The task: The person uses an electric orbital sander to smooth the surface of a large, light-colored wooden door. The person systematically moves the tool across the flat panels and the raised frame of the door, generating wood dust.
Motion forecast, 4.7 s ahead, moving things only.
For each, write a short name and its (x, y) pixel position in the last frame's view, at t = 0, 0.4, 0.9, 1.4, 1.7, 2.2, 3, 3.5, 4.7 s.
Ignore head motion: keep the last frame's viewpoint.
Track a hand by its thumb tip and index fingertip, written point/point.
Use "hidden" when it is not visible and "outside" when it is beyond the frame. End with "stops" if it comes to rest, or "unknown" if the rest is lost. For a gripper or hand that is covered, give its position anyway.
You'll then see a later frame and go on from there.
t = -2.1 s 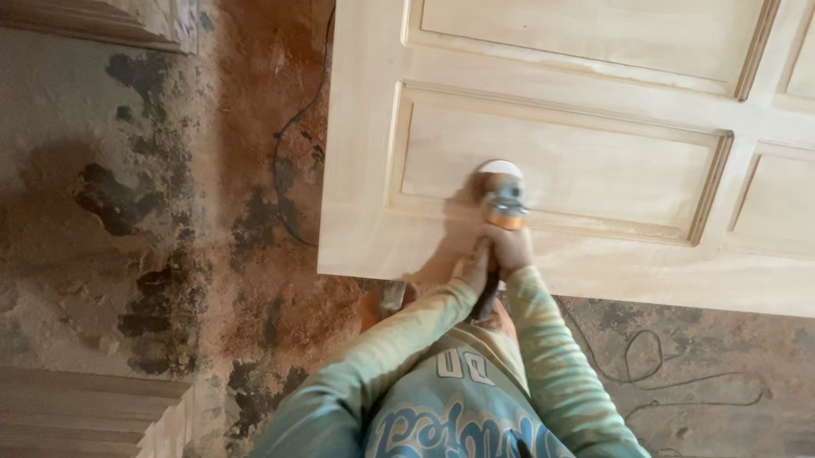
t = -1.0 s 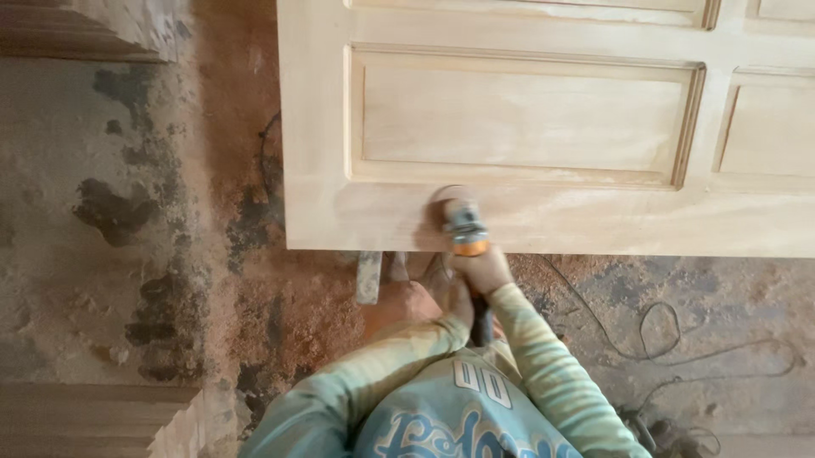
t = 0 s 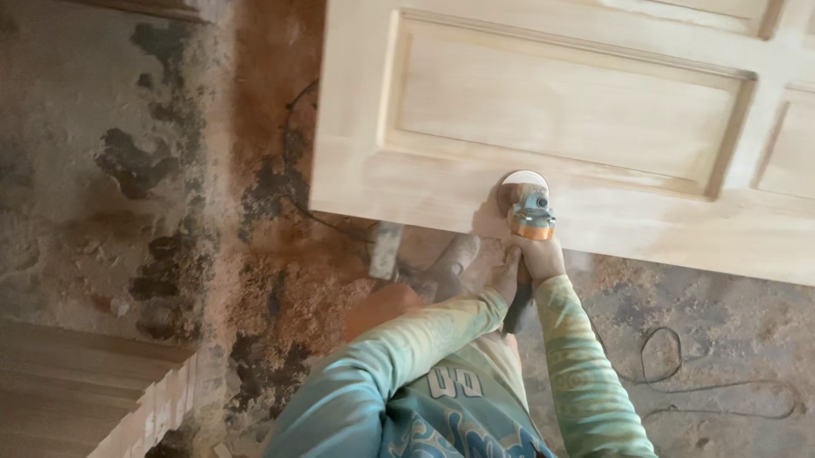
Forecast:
orange and gray electric disc sander: (534, 230) (457, 220) (365, 208) (545, 238) (646, 239) (587, 228) (457, 195) (406, 198) (477, 213)
left hand: (515, 250)/(526, 271) (439, 241)/(462, 262) (401, 245)/(420, 261) (525, 258)/(528, 259) (614, 254)/(608, 256) (564, 246)/(563, 250) (439, 216)/(461, 231) (400, 224)/(426, 232) (467, 239)/(484, 248)
right hand: (512, 237)/(517, 227) (429, 231)/(435, 226) (356, 232)/(376, 224) (528, 245)/(532, 239) (620, 240)/(624, 234) (566, 230)/(569, 223) (432, 206)/(438, 198) (389, 213)/(404, 209) (466, 224)/(474, 221)

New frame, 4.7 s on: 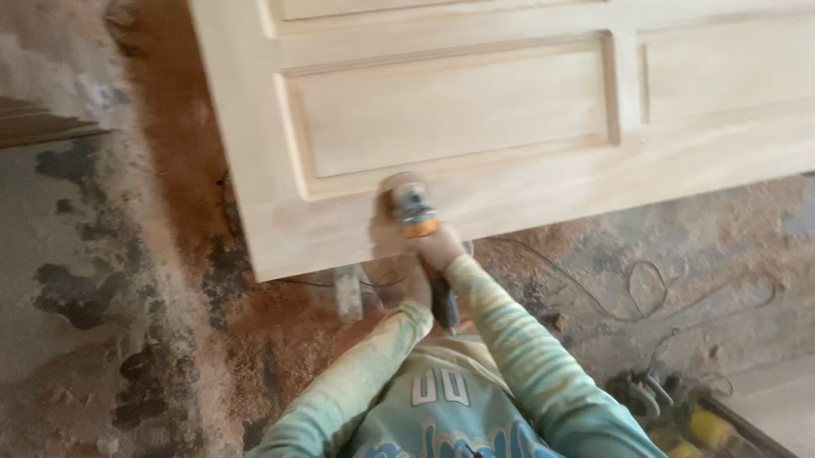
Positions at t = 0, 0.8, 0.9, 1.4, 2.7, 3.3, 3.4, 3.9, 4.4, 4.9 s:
orange and gray electric disc sander: (422, 226) (603, 198) (628, 188) (543, 195) (653, 189) (642, 194) (625, 196) (544, 204) (506, 227) (682, 212)
left hand: (422, 253)/(443, 255) (587, 218)/(574, 223) (607, 211)/(589, 220) (526, 217)/(536, 221) (632, 209)/(632, 207) (624, 213)/(623, 214) (606, 217)/(607, 219) (529, 231)/(547, 234) (512, 246)/(527, 248) (661, 230)/(663, 246)
right hand: (413, 241)/(421, 235) (591, 209)/(594, 198) (610, 200)/(610, 193) (533, 208)/(533, 198) (648, 200)/(646, 191) (638, 203)/(634, 189) (623, 206)/(619, 193) (537, 221)/(538, 212) (515, 247)/(523, 236) (676, 223)/(671, 208)

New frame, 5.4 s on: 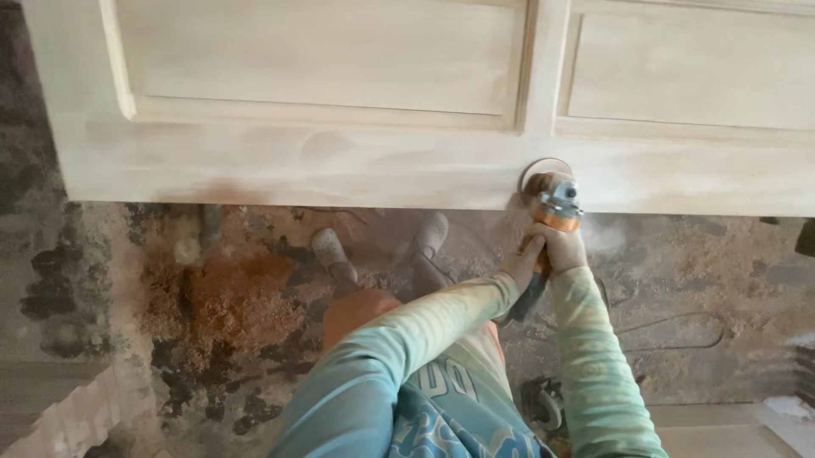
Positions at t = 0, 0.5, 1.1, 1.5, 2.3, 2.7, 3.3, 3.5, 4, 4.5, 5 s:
orange and gray electric disc sander: (558, 221) (432, 218) (383, 232) (551, 247) (491, 226) (424, 222) (442, 236) (507, 241) (451, 213) (316, 214) (224, 209)
left hand: (539, 240)/(535, 255) (420, 238)/(435, 249) (390, 256)/(413, 258) (530, 262)/(533, 279) (478, 245)/(483, 253) (412, 241)/(423, 240) (428, 258)/(446, 266) (484, 258)/(496, 275) (440, 233)/(446, 233) (309, 236)/(335, 240) (217, 233)/(258, 234)
right hand: (533, 230)/(538, 213) (400, 230)/(405, 217) (361, 250)/(378, 243) (524, 260)/(530, 248) (461, 239)/(465, 221) (388, 234)/(394, 220) (415, 249)/(424, 240) (477, 254)/(483, 241) (420, 227)/(429, 203) (272, 231)/(283, 218) (184, 230)/(195, 222)

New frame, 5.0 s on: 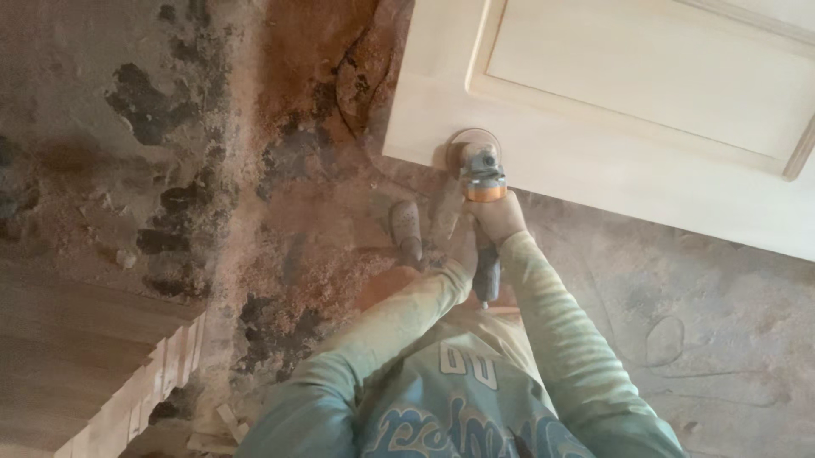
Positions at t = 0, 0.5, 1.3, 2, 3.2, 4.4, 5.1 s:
orange and gray electric disc sander: (486, 192) (401, 162) (671, 234) (738, 224) (735, 227) outside (794, 242)
left hand: (460, 213)/(482, 220) (398, 200)/(432, 204) (662, 253)/(661, 267) (705, 245)/(699, 253) (711, 255)/(711, 266) (804, 266)/(776, 272) (754, 270)/(759, 275)
right hand: (466, 206)/(472, 200) (388, 189)/(403, 178) (684, 252)/(687, 246) (746, 233)/(741, 221) (764, 247)/(758, 238) outside outside

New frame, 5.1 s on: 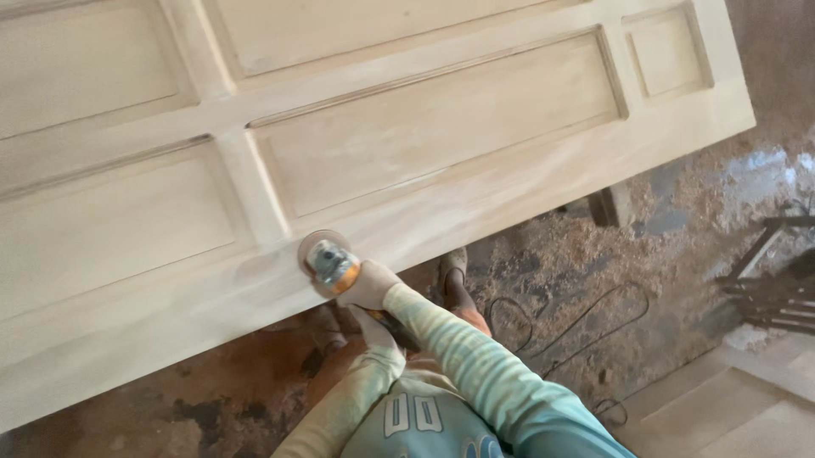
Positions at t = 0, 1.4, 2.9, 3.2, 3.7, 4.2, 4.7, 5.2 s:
orange and gray electric disc sander: (344, 279) (543, 191) (487, 228) (448, 239) (593, 181) (626, 156) (511, 197) (569, 184)
left hand: (351, 314)/(386, 300) (540, 222)/(533, 224) (481, 254)/(480, 256) (458, 267)/(477, 261) (589, 200)/(593, 205) (612, 180)/(597, 198) (509, 226)/(522, 225) (560, 211)/(553, 216)
right hand: (342, 303)/(355, 287) (534, 201)/(527, 187) (471, 245)/(469, 232) (460, 255)/(464, 241) (587, 189)/(583, 182) (619, 159)/(613, 148) (508, 214)/(505, 206) (570, 191)/(565, 182)

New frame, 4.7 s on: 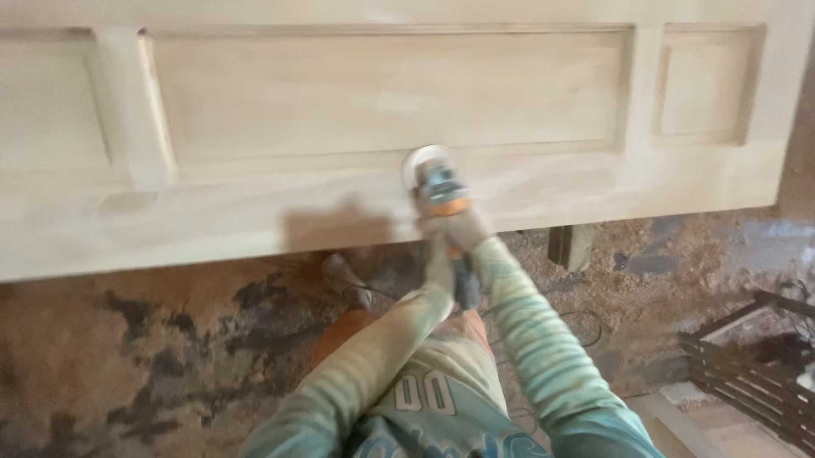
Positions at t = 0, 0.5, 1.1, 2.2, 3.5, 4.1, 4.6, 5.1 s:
orange and gray electric disc sander: (448, 205) (525, 208) (688, 206) (449, 214) (623, 243) (515, 238) (415, 248) (474, 241)
left hand: (440, 234)/(461, 235) (506, 234)/(502, 235) (661, 223)/(638, 253) (441, 244)/(457, 251) (600, 259)/(586, 274) (500, 259)/(504, 269) (402, 272)/(426, 273) (457, 266)/(479, 263)
right hand: (427, 227)/(430, 216) (512, 221)/(515, 207) (670, 209)/(667, 197) (429, 240)/(432, 227) (602, 251)/(601, 234) (492, 257)/(493, 239) (392, 275)/(400, 262) (461, 266)/(467, 251)

